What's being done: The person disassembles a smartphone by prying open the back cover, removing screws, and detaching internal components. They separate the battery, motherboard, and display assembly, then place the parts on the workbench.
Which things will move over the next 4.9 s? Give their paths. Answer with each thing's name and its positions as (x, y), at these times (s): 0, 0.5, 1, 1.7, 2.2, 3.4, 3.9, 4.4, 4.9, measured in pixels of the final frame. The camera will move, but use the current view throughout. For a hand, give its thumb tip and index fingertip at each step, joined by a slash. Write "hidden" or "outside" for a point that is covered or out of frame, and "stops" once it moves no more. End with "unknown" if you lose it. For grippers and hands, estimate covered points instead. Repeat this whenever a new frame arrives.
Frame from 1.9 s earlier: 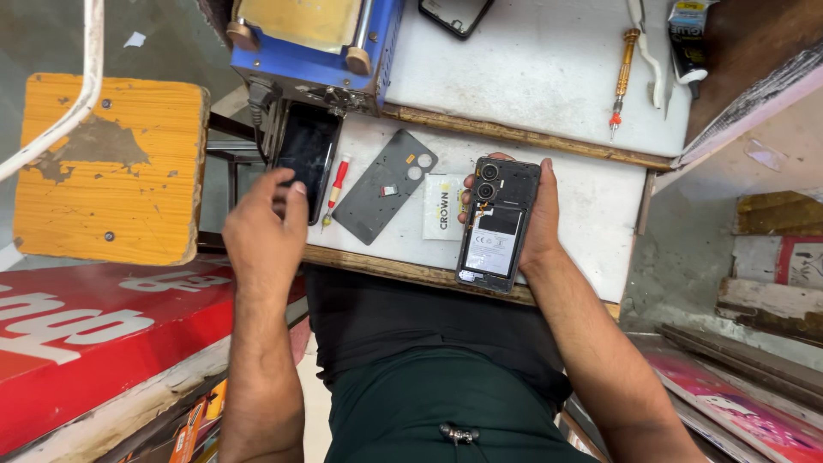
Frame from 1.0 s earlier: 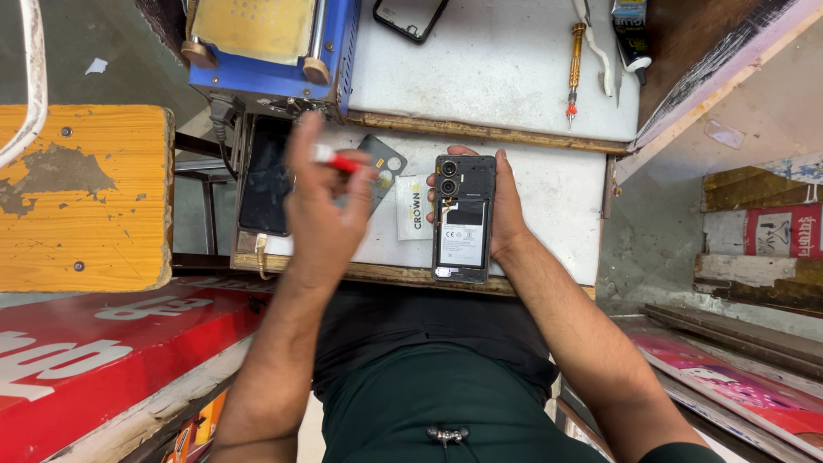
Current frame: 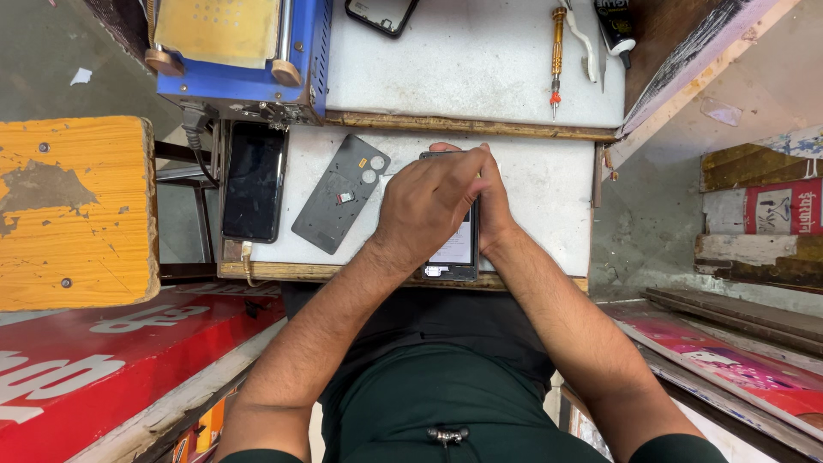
small red screwdriver: (432, 162) (408, 152) (387, 164) (418, 160) (424, 167) hidden (379, 181) (363, 182) (301, 171)
left hand: (484, 183)/(485, 147) (430, 158)/(404, 119) (410, 165)/(380, 131) (440, 163)/(416, 126) (447, 174)/(423, 134) (411, 185)/(403, 154) (405, 181)/(372, 152) (388, 181)/(354, 152) (306, 196)/(311, 160)

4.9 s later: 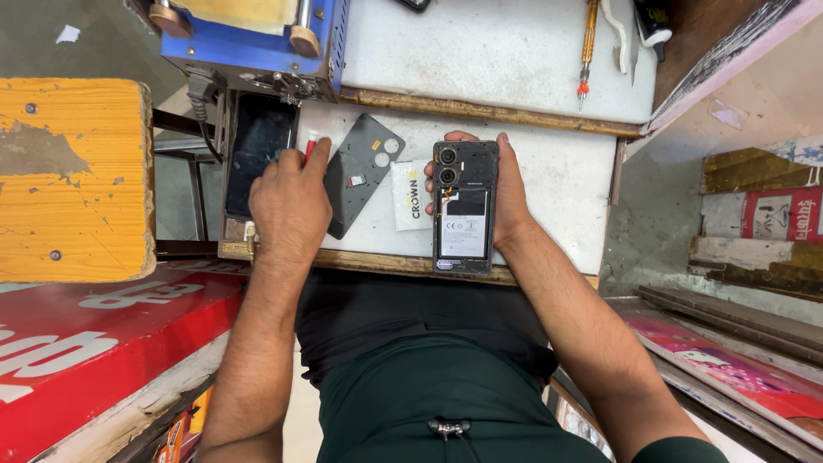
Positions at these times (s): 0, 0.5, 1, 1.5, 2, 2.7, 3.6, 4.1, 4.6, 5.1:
smartphone body with display and motherboard: (464, 207) (465, 187) (464, 185) (449, 185) (453, 178) (442, 167) (436, 196) (433, 195) (432, 195) (453, 175)
small red screwdriver: (310, 150) (309, 172) stops
phone midframe with metallic rim: (465, 189) (467, 175) (461, 176) (445, 178) (449, 174) (442, 152) hidden hidden hidden (452, 159)
phone battery with white label: (463, 230) (461, 219) hidden hidden hidden hidden hidden hidden hidden (442, 200)
left hand: (313, 177)/(321, 139) (483, 260)/(456, 197) (455, 238)/(446, 181) (434, 250)/(429, 183) (435, 248)/(428, 185) (435, 175)/(430, 125) (426, 166)/(420, 141) (418, 176)/(422, 122) (419, 171)/(420, 133) (401, 196)/(438, 197)
right hand: (502, 133)/(447, 142) (516, 123)/(466, 119) (453, 203)/(483, 109) (436, 216)/(473, 112) (440, 214)/(473, 111) (413, 220)/(458, 124) (412, 226)/(442, 134) (407, 224)/(435, 136) (408, 224)/(442, 134) (466, 196)/(471, 86)

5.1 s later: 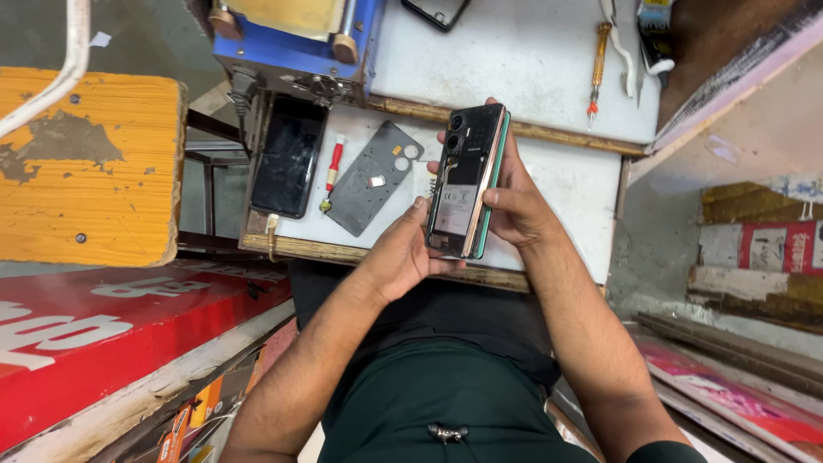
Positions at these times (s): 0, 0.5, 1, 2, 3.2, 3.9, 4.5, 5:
smartphone body with display and motherboard: (468, 181) (461, 185) (460, 188) (446, 181) (429, 173) (447, 171) (417, 170) (387, 177)
phone midframe with metallic rim: (468, 166) (466, 167) (465, 172) (458, 178) (444, 169) (472, 178) (449, 169) (412, 179)
left hand: (418, 199)/(451, 203) (406, 197)/(455, 201) (405, 196)/(472, 202) (470, 210)/(469, 191) (467, 199)/(448, 161) (476, 224)/(419, 148) (431, 227)/(379, 146) (409, 233)/(361, 153)
right hand: (482, 199)/(490, 100) (484, 174)/(479, 100) (494, 167)/(485, 99) (482, 262)/(476, 220) (486, 234)/(481, 211) (488, 165)/(476, 117) (461, 151)/(445, 131) (426, 147)/(408, 129)

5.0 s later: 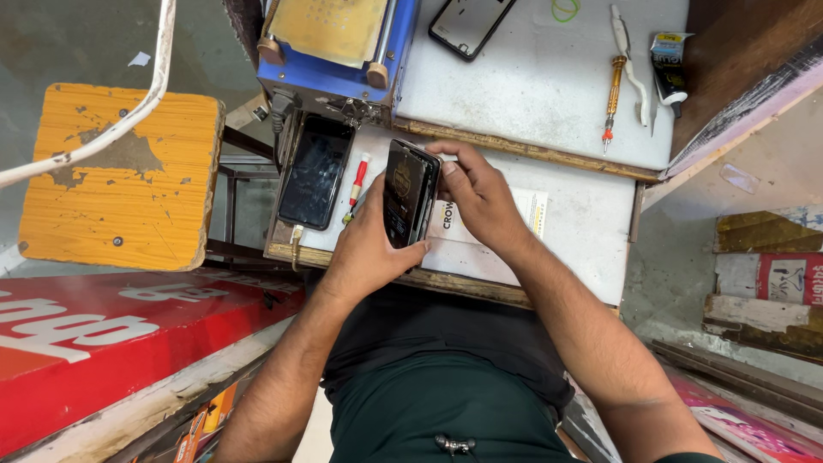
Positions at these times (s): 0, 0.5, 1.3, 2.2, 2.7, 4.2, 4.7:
smartphone body with display and motherboard: (409, 194) (406, 214) (403, 213) (393, 213) (393, 212) (389, 213) (348, 211)
phone midframe with metallic rim: (432, 197) (424, 211) (436, 207) (421, 180) (410, 169) (421, 174) (440, 203)
left hand: (427, 248)/(384, 170) (426, 241)/(432, 194) (418, 243)/(436, 211) (422, 249)/(424, 199) (420, 245)/(425, 198) (410, 246)/(421, 199) (379, 246)/(367, 181)
right hand: (447, 167)/(430, 149) (412, 161)/(406, 145) (428, 155)/(415, 142) (420, 204)/(410, 185) (414, 206)/(407, 184) (430, 188)/(416, 166) (465, 185)/(452, 157)

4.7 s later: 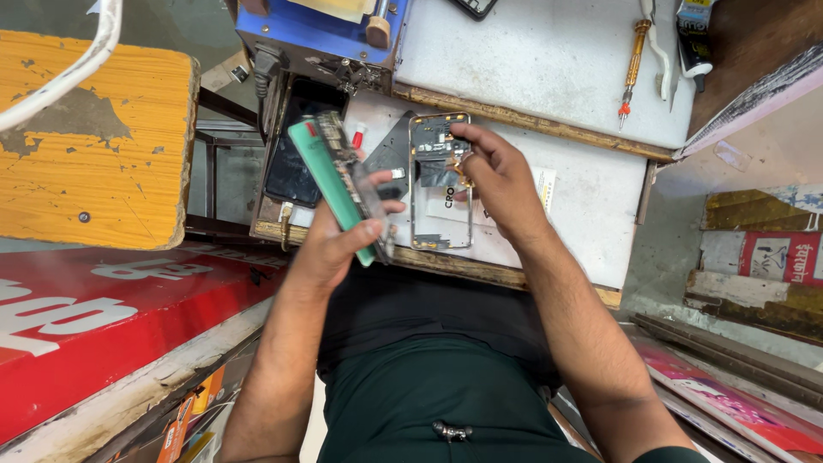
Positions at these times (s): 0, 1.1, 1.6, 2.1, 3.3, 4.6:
smartphone body with display and motherboard: (342, 188) (485, 212) (526, 203) (520, 213) (510, 219) (509, 217)
phone midframe with metallic rim: (441, 180) (415, 176) (415, 176) (401, 160) (395, 165) (395, 165)
phone battery with white label: hidden (476, 232) (518, 220) (512, 229) (505, 234) (505, 230)
left hand: (377, 227)/(362, 155) (450, 227)/(503, 222) (484, 233)/(481, 216) (441, 217)/(442, 194) (510, 210)/(508, 194) (643, 153)/(650, 133)
right hand: (468, 161)/(455, 129) (516, 181)/(499, 179) (580, 157)/(521, 149) (589, 162)/(525, 137) (570, 165)/(515, 143) (553, 154)/(510, 140)

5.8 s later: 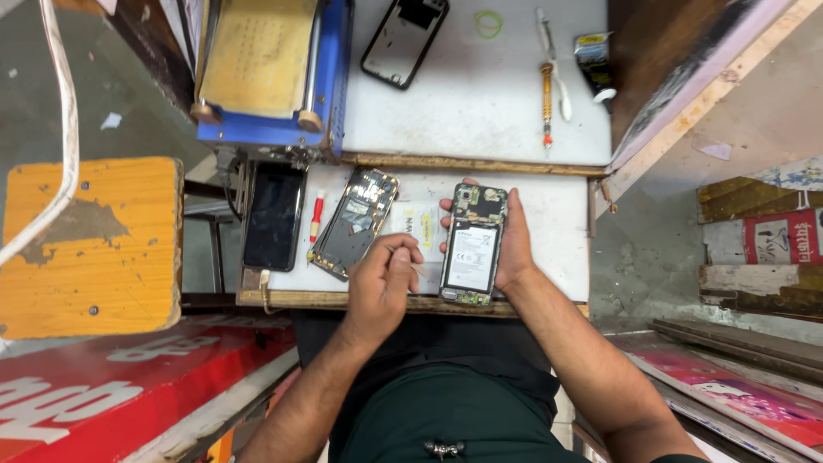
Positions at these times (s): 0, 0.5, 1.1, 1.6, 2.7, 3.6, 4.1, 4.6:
phone battery with white label: (471, 257) (475, 257) (470, 260) (478, 260) (484, 264) (427, 229) (420, 216) (420, 216)
left hand: (406, 251)/(416, 248) (434, 272)/(443, 268) (424, 264)/(435, 266) (396, 249)/(410, 255) (480, 285)/(463, 273) (420, 251)/(415, 243) (471, 238)/(472, 226) (469, 234)/(466, 225)
right hand: (513, 188)/(463, 179) (519, 190)/(468, 178) (518, 192)/(468, 180) (519, 193)/(473, 180) (524, 194)/(476, 179) (529, 195)/(483, 177) (512, 198)/(465, 186) (510, 197)/(465, 187)

